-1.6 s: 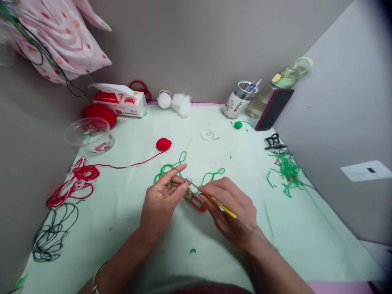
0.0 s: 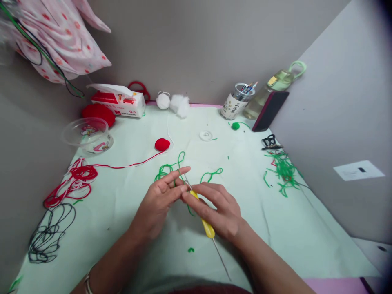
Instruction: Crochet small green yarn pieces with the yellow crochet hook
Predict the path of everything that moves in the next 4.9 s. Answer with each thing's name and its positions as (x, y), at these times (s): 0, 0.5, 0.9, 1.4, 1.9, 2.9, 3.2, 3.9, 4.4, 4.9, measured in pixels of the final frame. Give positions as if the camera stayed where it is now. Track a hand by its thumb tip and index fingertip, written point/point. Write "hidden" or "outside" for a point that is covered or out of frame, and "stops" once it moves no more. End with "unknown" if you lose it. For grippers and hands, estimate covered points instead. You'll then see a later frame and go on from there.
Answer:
yellow crochet hook: (203, 216) (216, 193) (217, 169) (232, 179) (226, 177) (221, 173) (218, 173) (227, 194) (214, 223) (237, 185)
green yarn piece with trailing strand: (185, 185) (187, 191) (193, 193) (190, 190) (188, 186) (188, 188) (188, 188) (191, 191) (188, 186) (187, 187)
left hand: (189, 183)/(190, 167) (190, 190)/(191, 173) (194, 196)/(199, 179) (193, 189)/(193, 173) (190, 186)/(188, 169) (191, 186)/(189, 172) (190, 187)/(189, 173) (192, 190)/(195, 175) (193, 186)/(195, 172) (188, 186)/(194, 175)
right hand: (195, 197)/(182, 194) (201, 190)/(191, 194) (209, 172)/(202, 185) (210, 180)/(201, 186) (207, 177)/(199, 184) (207, 172)/(201, 181) (205, 172)/(198, 181) (204, 188)/(193, 189) (197, 197)/(184, 193) (213, 183)/(202, 185)

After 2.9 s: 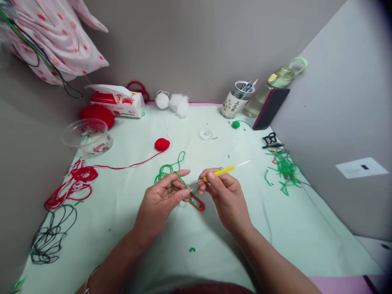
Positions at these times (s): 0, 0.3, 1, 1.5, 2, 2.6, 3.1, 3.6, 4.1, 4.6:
yellow crochet hook: (221, 172) (218, 172) (227, 194) (214, 223) (237, 185) (232, 181) (202, 227) (229, 189) (238, 194) (224, 231)
right hand: (207, 172)/(201, 181) (205, 172)/(198, 181) (204, 188)/(193, 189) (197, 198)/(184, 193) (213, 183)/(202, 185) (209, 182)/(199, 185) (193, 205)/(182, 202) (207, 188)/(197, 190) (212, 194)/(198, 196) (200, 208)/(185, 204)

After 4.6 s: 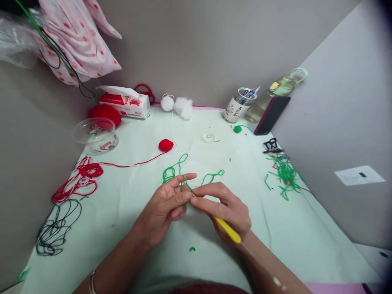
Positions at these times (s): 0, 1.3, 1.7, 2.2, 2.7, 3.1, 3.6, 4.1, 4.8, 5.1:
yellow crochet hook: (226, 227) (232, 181) (205, 224) (231, 186) (207, 227) (232, 177) (249, 176) (242, 181) (240, 182) (233, 194)
left hand: (196, 189)/(196, 176) (196, 189)/(197, 177) (195, 187)/(193, 172) (196, 188)/(192, 171) (195, 188)/(194, 174) (195, 189)/(192, 174) (192, 187)/(194, 174) (193, 188)/(192, 182) (194, 189)/(195, 186) (197, 191)/(198, 181)
right hand: (202, 206)/(190, 200) (212, 182)/(203, 183) (199, 202)/(185, 200) (211, 185)/(201, 186) (196, 204)/(186, 199) (215, 182)/(204, 186) (229, 174)/(220, 176) (221, 181)/(212, 181) (219, 183)/(210, 182) (211, 190)/(200, 190)

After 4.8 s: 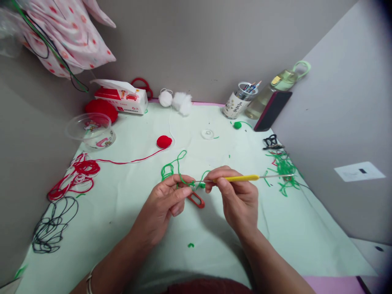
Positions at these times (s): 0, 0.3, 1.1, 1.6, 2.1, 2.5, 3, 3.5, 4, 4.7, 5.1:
yellow crochet hook: (240, 178) (233, 190) (240, 189) (232, 199) (210, 222) (234, 173) (238, 186) (237, 179) (243, 181) (202, 220) (230, 173)
left hand: (193, 186)/(193, 183) (196, 188)/(196, 178) (193, 185)/(183, 160) (194, 188)/(190, 165) (200, 191)/(194, 168) (189, 185)/(193, 174) (190, 184)/(190, 170) (190, 184)/(189, 168) (190, 184)/(195, 174) (191, 184)/(191, 168) (192, 185)/(190, 168)
right hand: (218, 179)/(209, 179) (210, 186)/(199, 187) (212, 190)/(199, 191) (211, 195)/(198, 190) (195, 198)/(190, 191) (220, 176)/(209, 179) (212, 187)/(201, 187) (217, 180)/(206, 182) (218, 180)/(209, 179) (198, 201)/(188, 194) (213, 179)/(202, 181)

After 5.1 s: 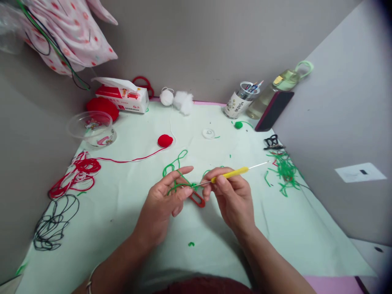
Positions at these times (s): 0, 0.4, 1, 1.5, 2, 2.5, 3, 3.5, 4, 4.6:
yellow crochet hook: (232, 173) (235, 191) (233, 179) (233, 173) (228, 211) (229, 205) (234, 173) (234, 202) (243, 188) (237, 180)
left hand: (194, 184)/(192, 167) (194, 185)/(198, 172) (194, 186)/(190, 170) (194, 183)/(192, 171) (196, 185)/(196, 173) stops
right hand: (215, 178)/(204, 181) (212, 184)/(203, 182) (214, 180)/(203, 182) (217, 177)/(207, 180) (203, 196)/(195, 191) (209, 190)/(200, 186) (217, 178)/(207, 181) (210, 192)/(198, 188) (217, 184)/(207, 181) (217, 183)/(206, 182)

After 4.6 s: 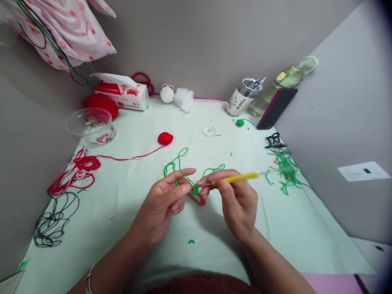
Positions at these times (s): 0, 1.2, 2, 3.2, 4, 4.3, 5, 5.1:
yellow crochet hook: (238, 178) (238, 175) (232, 175) (220, 222) (204, 214) (240, 172) (201, 218) (216, 216)
left hand: (195, 183)/(196, 171) (185, 174)/(194, 170) (195, 186)/(197, 174) (193, 181)/(196, 169) (195, 183)/(196, 170) (190, 180)/(193, 171) stops
right hand: (218, 182)/(207, 180) (221, 176)/(211, 177) (216, 177)/(206, 179) (200, 197)/(190, 193) (196, 193)/(188, 186) (221, 174)/(211, 174) (193, 197)/(184, 192) (197, 195)/(185, 190)

